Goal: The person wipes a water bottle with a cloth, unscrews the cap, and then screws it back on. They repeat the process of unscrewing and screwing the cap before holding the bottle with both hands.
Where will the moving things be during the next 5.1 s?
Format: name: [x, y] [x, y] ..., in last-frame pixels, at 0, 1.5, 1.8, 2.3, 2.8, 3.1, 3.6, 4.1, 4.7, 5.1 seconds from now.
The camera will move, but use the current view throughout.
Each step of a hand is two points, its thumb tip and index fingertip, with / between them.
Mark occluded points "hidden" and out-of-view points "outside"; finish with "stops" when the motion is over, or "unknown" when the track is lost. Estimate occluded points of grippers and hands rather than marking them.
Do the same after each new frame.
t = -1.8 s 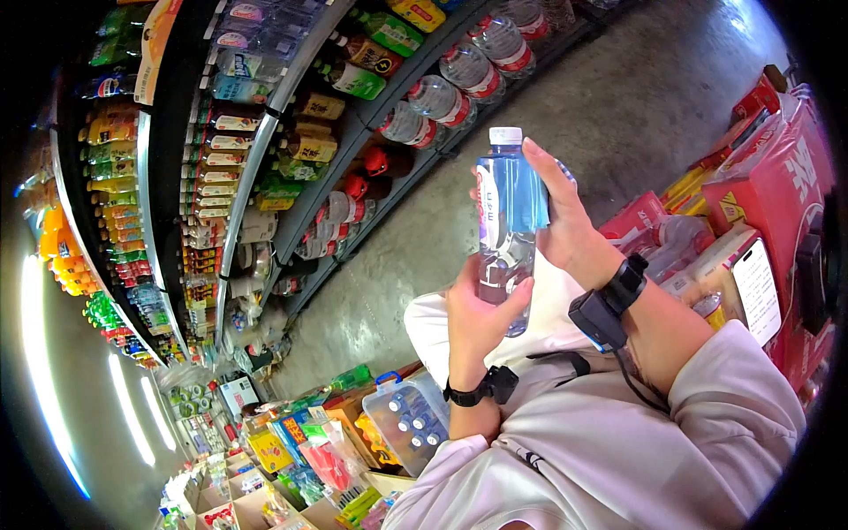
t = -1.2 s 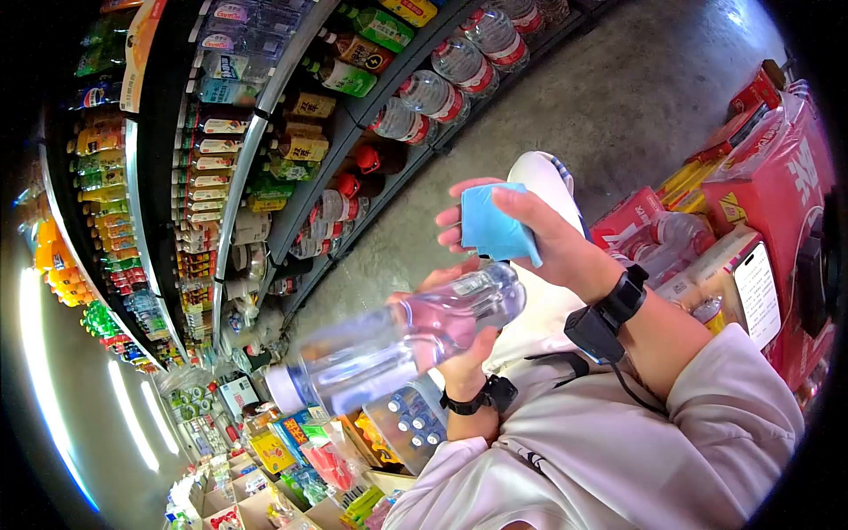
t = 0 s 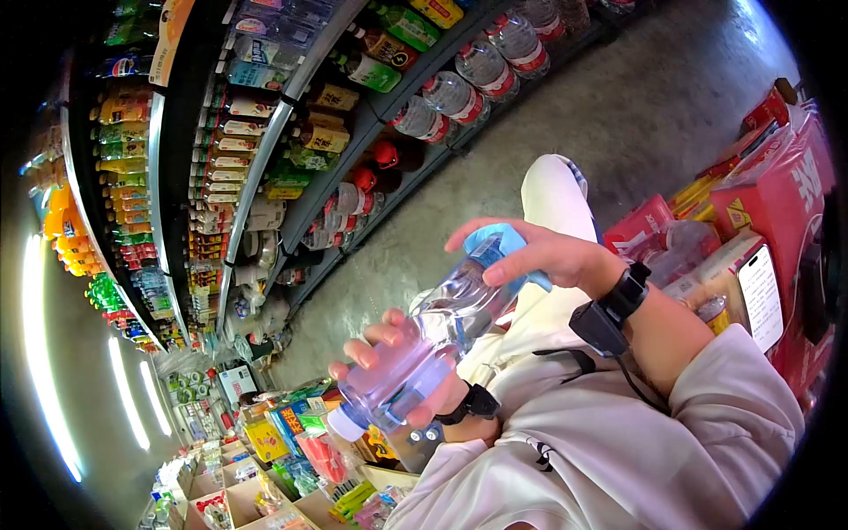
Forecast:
clear water bottle with white cap: [424, 344] [498, 355] [462, 357] [452, 359] [446, 363] [446, 365] [438, 340] [457, 377] [484, 376] [480, 376]
light blue cloth: [504, 249] [555, 233] [532, 248] [521, 252] [515, 259] [514, 260] [510, 241] [515, 260] stops
left hand: [419, 435]/[332, 362] [534, 439]/[392, 418] [497, 431]/[352, 416] [472, 436]/[355, 405] [473, 446]/[350, 405] [472, 442]/[353, 404] [433, 392]/[334, 360] [482, 455]/[369, 429] [517, 463]/[434, 448] [513, 459]/[421, 438]
right hand: [485, 275]/[454, 244] [545, 245]/[475, 230] [533, 254]/[462, 237] [532, 271]/[457, 245] [530, 283]/[455, 245] [532, 285]/[454, 247] [526, 288]/[458, 215] [534, 294]/[455, 254] [523, 255]/[473, 282] [521, 254]/[468, 272]

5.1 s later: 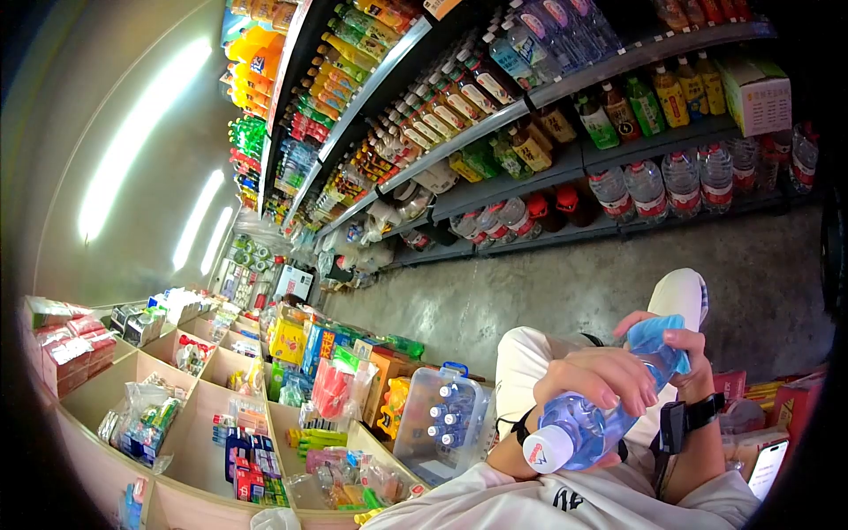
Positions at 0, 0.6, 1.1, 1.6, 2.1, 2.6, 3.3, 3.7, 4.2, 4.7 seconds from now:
clear water bottle with white cap: [612, 395] [614, 393] [614, 391] [613, 391] [612, 387] [612, 373] [601, 352] [614, 385] [618, 408] [621, 406]
left hand: [616, 455]/[611, 395] [619, 455]/[618, 396] [618, 452]/[617, 393] [618, 452]/[617, 390] [620, 452]/[613, 390] [622, 421]/[595, 351] [606, 364]/[562, 301] [624, 437]/[608, 366] [612, 472]/[626, 438] [628, 459]/[642, 433]

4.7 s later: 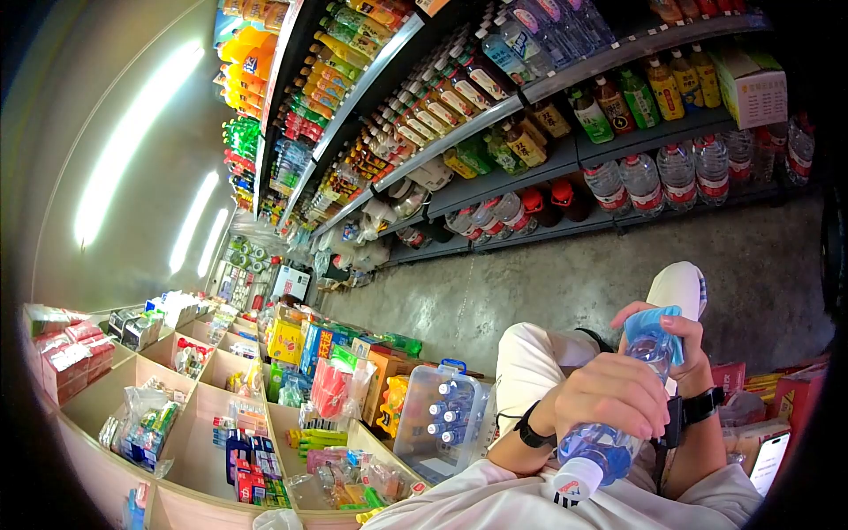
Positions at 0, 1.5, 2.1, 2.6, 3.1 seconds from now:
left hand: [629, 454]/[643, 427] [627, 457]/[643, 407] stops

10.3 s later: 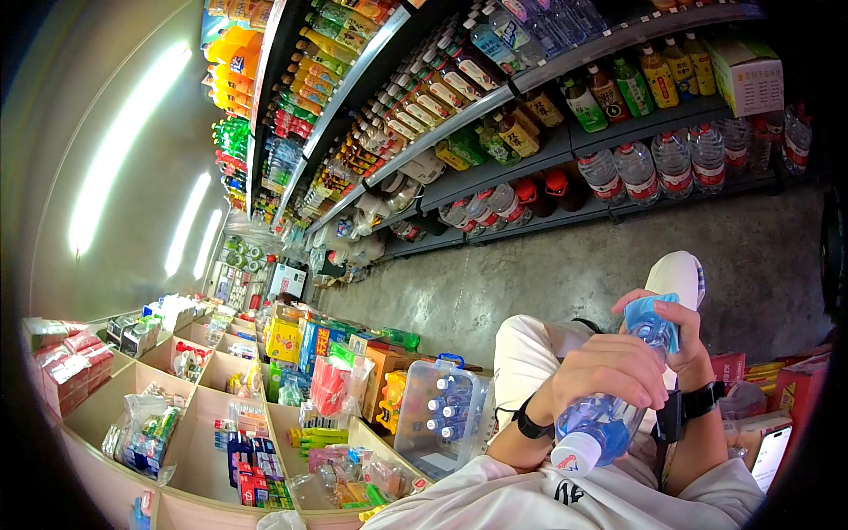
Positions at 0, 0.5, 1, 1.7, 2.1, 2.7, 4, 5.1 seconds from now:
left hand: [626, 454]/[645, 397] [627, 454]/[645, 397] [628, 451]/[645, 395] [630, 450]/[644, 395] [631, 448]/[645, 393] [630, 450]/[644, 393] [632, 446]/[648, 395] [639, 443]/[652, 389]

